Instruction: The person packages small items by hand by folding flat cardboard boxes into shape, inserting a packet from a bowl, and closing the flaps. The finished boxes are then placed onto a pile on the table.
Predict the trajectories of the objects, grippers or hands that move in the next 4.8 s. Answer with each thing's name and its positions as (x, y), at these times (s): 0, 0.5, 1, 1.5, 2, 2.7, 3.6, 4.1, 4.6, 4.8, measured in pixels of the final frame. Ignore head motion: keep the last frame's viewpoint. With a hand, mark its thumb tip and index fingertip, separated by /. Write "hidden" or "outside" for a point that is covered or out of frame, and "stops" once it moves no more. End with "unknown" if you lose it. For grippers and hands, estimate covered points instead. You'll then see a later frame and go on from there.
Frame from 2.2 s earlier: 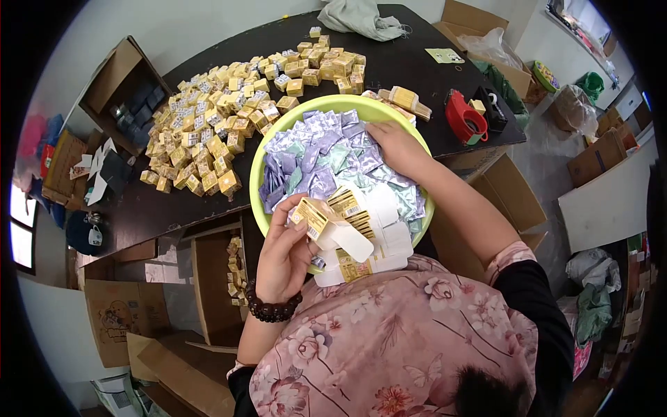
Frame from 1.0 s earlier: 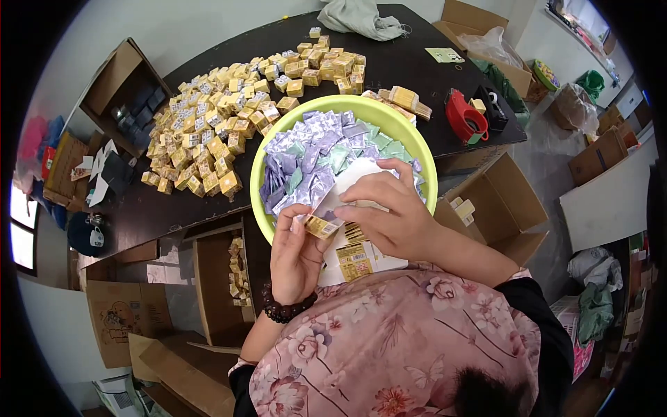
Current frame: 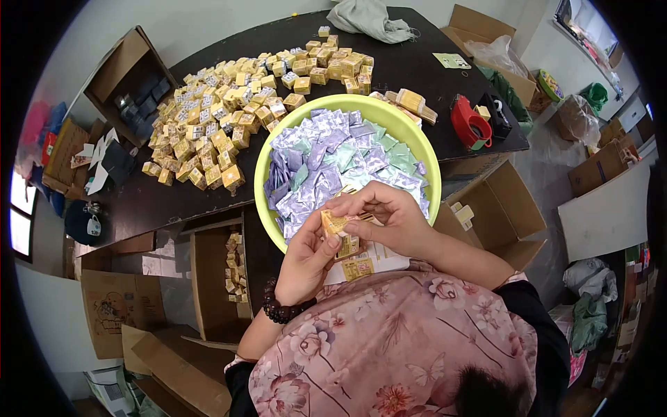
small yellow cardboard box: (340, 230) (336, 232) (330, 232) (227, 255) hidden hidden hidden hidden hidden hidden
small yellow cardboard box: (357, 267) (357, 267) (357, 267) (357, 267) (358, 268) (349, 213) (356, 227) (359, 222) (359, 234) (362, 236)
left hand: (337, 233)/(341, 202) (337, 236)/(336, 201) (325, 227)/(331, 202) (232, 253)/(210, 239) (292, 252)/(292, 242) (343, 229)/(321, 191) (347, 245)/(343, 214) (352, 240)/(329, 208) (345, 239)/(340, 215) (343, 237)/(340, 218)
right hand: (350, 229)/(353, 218) (348, 226)/(342, 219) (344, 235)/(336, 227) (363, 258)/(352, 248) (372, 252)/(361, 245) (356, 222)/(351, 198) (361, 236)/(357, 220) (356, 222)/(356, 208) (357, 236)/(348, 223) (358, 233)/(350, 222)

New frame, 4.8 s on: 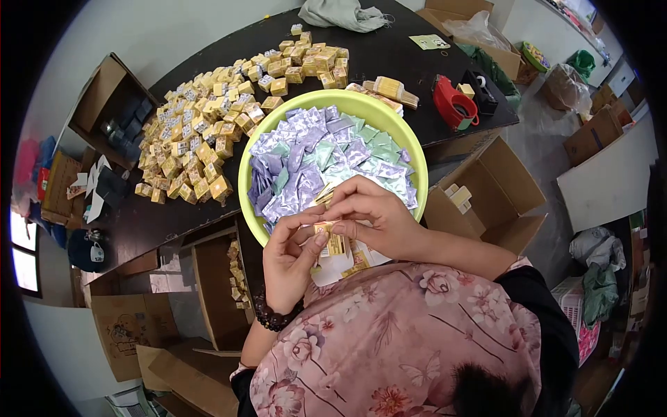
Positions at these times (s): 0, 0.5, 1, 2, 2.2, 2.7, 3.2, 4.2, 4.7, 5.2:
small yellow cardboard box: (331, 239) (326, 229) (304, 215) (319, 242) (321, 243) (317, 237) (292, 239) hidden hidden hidden
small yellow cardboard box: (355, 262) (355, 262) (355, 262) (355, 262) (355, 262) (355, 262) (355, 262) (302, 207) (314, 224) (315, 231)
left hand: (324, 237)/(318, 219) (313, 231)/(306, 218) (298, 224)/(297, 204) (313, 243)/(327, 214) (317, 240)/(328, 210) (316, 240)/(316, 201) (276, 241)/(276, 209) (301, 228)/(282, 195) (318, 236)/(297, 197) (320, 246)/(303, 207)
right hand: (339, 232)/(328, 222) (371, 179)/(367, 163) (378, 167)/(379, 160) (333, 259)/(332, 242) (329, 252)/(332, 241) (330, 234)/(322, 222) (331, 250)/(315, 232) (333, 206)/(333, 203) (328, 239)/(316, 195) (332, 241)/(321, 214)

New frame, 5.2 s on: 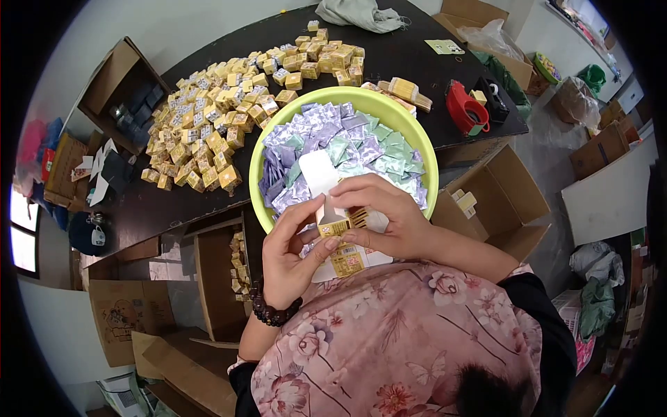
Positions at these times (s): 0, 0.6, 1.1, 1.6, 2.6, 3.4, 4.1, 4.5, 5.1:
small yellow cardboard box: (333, 222) (337, 226) (334, 228) (345, 239) (320, 215) (334, 237) (327, 233) (323, 233) (211, 250)
left hand: (333, 239)/(319, 199) (338, 233)/(316, 207) (334, 231)/(314, 203) (331, 231)/(326, 220) (309, 220)/(307, 204) (329, 232)/(341, 206) (322, 230)/(332, 201) (321, 229)/(329, 200) (212, 247)/(195, 239)
right hand: (346, 235)/(337, 207) (343, 224)/(345, 208) (346, 221)/(335, 208) (348, 228)/(339, 219) (362, 215)/(349, 207) (345, 255)/(343, 240) (340, 230)/(334, 221) (338, 229)/(334, 224) (349, 256)/(337, 242)

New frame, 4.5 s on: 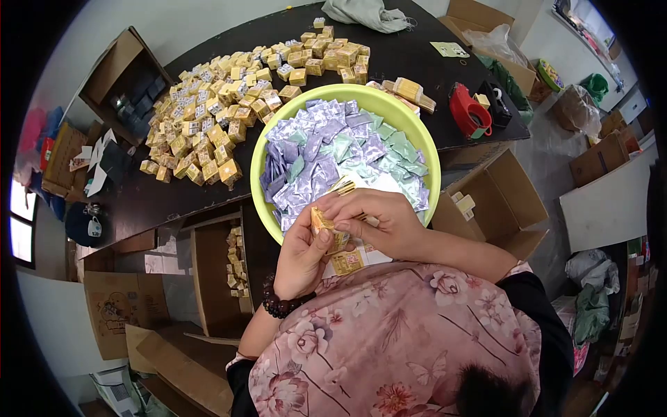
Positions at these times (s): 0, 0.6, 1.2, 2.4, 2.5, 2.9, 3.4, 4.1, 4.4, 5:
small yellow cardboard box: (329, 229) (209, 244) hidden hidden hidden hidden hidden hidden hidden hidden
small yellow cardboard box: (348, 262) (348, 262) (331, 186) (345, 227) (348, 226) (349, 222) (350, 233) (308, 199) (330, 204) (346, 236)
left hand: (325, 226)/(333, 197) (210, 241)/(194, 233) (320, 212)/(305, 179) (344, 241)/(332, 210) (344, 239)/(325, 207) (345, 239)/(323, 204) (338, 235)/(337, 214) (296, 209)/(299, 191) (315, 212)/(308, 190) (321, 224)/(331, 201)
right hand: (342, 226)/(338, 221) (350, 254)/(339, 239) (358, 200)/(354, 195) (355, 231)/(353, 215) (354, 229)/(354, 212) (354, 216)/(349, 207) (354, 230)/(345, 219) (395, 150)/(388, 140) (364, 194)/(360, 188) (356, 233)/(344, 229)

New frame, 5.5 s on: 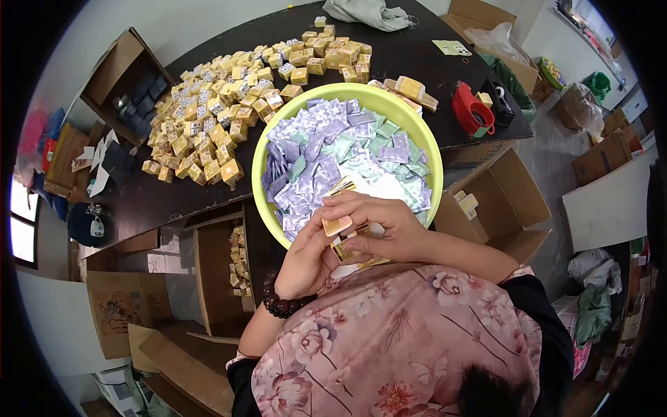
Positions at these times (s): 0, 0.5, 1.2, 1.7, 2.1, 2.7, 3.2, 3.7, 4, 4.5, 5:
small yellow cardboard box: (342, 236) (339, 230) (234, 227) hidden hidden hidden hidden hidden hidden hidden hidden
small yellow cardboard box: (371, 251) (371, 251) (371, 251) (371, 251) (365, 223) (345, 219) (345, 222) (343, 224) (350, 223) (344, 230) (352, 232)
left hand: (335, 229)/(344, 202) (337, 235)/(340, 195) (241, 233)/(226, 213) (260, 247)/(236, 226) (299, 245)/(299, 228) (347, 236)/(325, 188) (342, 244)/(329, 204) (343, 234)/(326, 205) (347, 235)/(326, 203) (340, 231)/(328, 208) (336, 231)/(334, 211)
right hand: (347, 247)/(351, 234) (351, 229)/(343, 217) (366, 253)/(349, 232) (372, 253)/(365, 231) (376, 223)/(370, 208) (352, 225)/(350, 195) (356, 240)/(349, 215) (355, 225)/(354, 209) (351, 216)/(351, 205) (354, 232)/(341, 215) (357, 225)/(349, 210)

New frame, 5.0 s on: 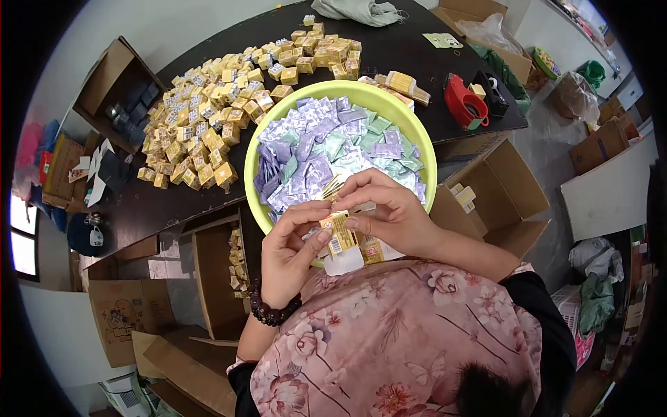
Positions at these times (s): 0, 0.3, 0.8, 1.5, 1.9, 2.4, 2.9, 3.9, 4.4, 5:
small yellow cardboard box: (339, 234) (340, 239) (309, 235) (328, 230) (331, 239) (334, 233) (329, 236) (322, 232) (215, 257) hidden
small yellow cardboard box: (371, 250) (371, 250) (371, 250) (371, 250) (371, 250) (371, 250) (371, 250) (371, 250) (371, 250) (311, 200)
purple foil packet: hidden hidden (381, 143) (334, 217) hidden hidden hidden hidden hidden hidden
left hand: (327, 232)/(324, 211) (329, 236)/(328, 220) (311, 248)/(310, 217) (301, 226)/(311, 208) (322, 236)/(338, 211) (323, 228)/(334, 199) (319, 233)/(327, 193) (309, 222)/(322, 193) (200, 253)/(203, 242) (303, 220)/(286, 184)
right hand: (348, 224)/(339, 210) (352, 218)/(340, 208) (385, 153)/(382, 143) (359, 226)/(341, 219) (343, 255)/(334, 242) (341, 243)/(340, 233) (341, 232)/(334, 220) (338, 232)/(327, 224) (370, 252)/(361, 231) (352, 195)/(346, 188)

